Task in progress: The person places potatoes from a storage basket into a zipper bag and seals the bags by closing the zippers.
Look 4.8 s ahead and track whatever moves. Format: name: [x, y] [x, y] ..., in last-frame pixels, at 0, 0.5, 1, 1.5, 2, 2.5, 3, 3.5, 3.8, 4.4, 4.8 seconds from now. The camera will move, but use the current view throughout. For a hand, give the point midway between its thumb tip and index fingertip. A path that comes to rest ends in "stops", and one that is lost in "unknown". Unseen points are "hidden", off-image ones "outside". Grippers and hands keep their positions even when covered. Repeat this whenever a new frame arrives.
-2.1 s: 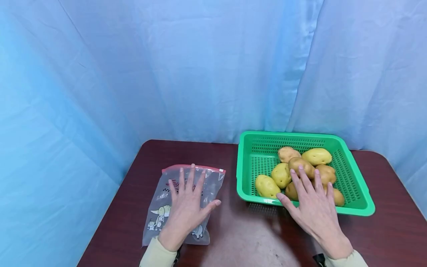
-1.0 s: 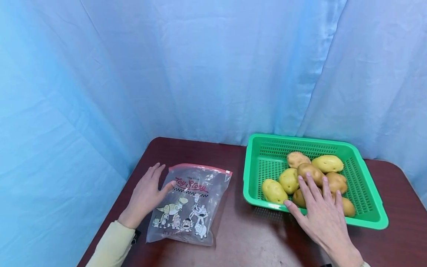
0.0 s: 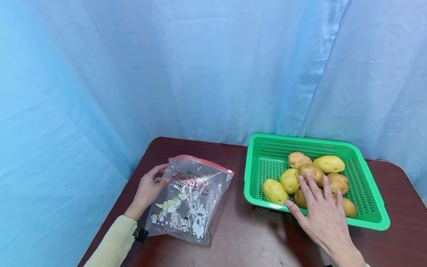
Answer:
clear Toy Story zipper bag with pink zipper: [189, 199] [193, 190] [207, 189] [217, 192] [220, 188] [220, 188] [224, 188] stops
left hand: [173, 172] [176, 162] [196, 161] [211, 161] [216, 158] [217, 154] [233, 162] [238, 168] [230, 171] [232, 182] [235, 182]
right hand: [295, 189] [291, 183] [277, 176] [267, 176] [258, 183] [257, 184] [261, 181] [261, 183] stops

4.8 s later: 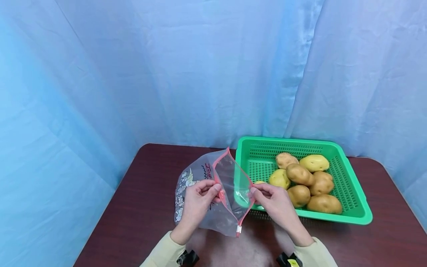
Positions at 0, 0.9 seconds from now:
right hand: [252, 187] [273, 175]

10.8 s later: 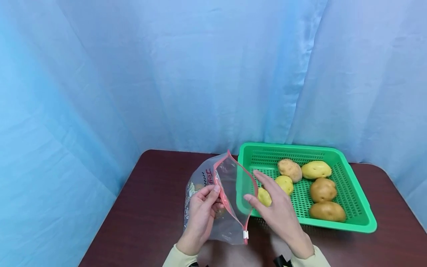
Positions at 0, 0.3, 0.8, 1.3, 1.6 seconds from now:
oblong brown potato: [219, 210] [215, 213] [210, 217] hidden hidden
left hand: [224, 187] [222, 188] [215, 190] [226, 195] [226, 195]
right hand: [250, 184] [255, 188] [262, 190] [265, 184] [282, 171]

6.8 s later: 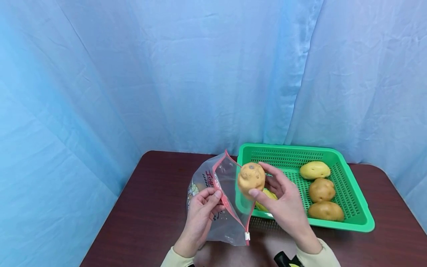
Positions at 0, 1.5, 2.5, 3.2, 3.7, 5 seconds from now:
pale tan potato: [252, 179] hidden [212, 190] stops
yellow potato: [266, 200] [266, 200] [266, 200] [263, 198] [261, 199] [271, 181]
left hand: [224, 191] [215, 186] stops
right hand: [258, 177] [250, 180] [260, 179] [260, 192] [262, 195] [277, 174]

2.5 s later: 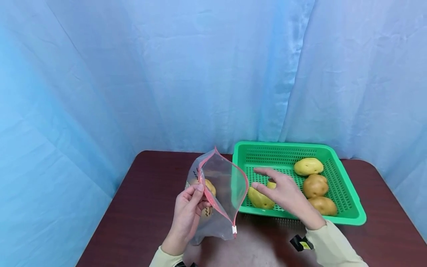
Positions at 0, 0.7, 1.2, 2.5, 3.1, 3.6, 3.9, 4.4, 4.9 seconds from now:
yellow potato: [261, 197] [259, 195] [257, 197] [267, 178] [254, 179] [233, 189] [229, 195] [215, 215] [214, 214]
right hand: [256, 176] [255, 189] [258, 192] [272, 172] [264, 176] [238, 186] [232, 193] [233, 192] [251, 185]

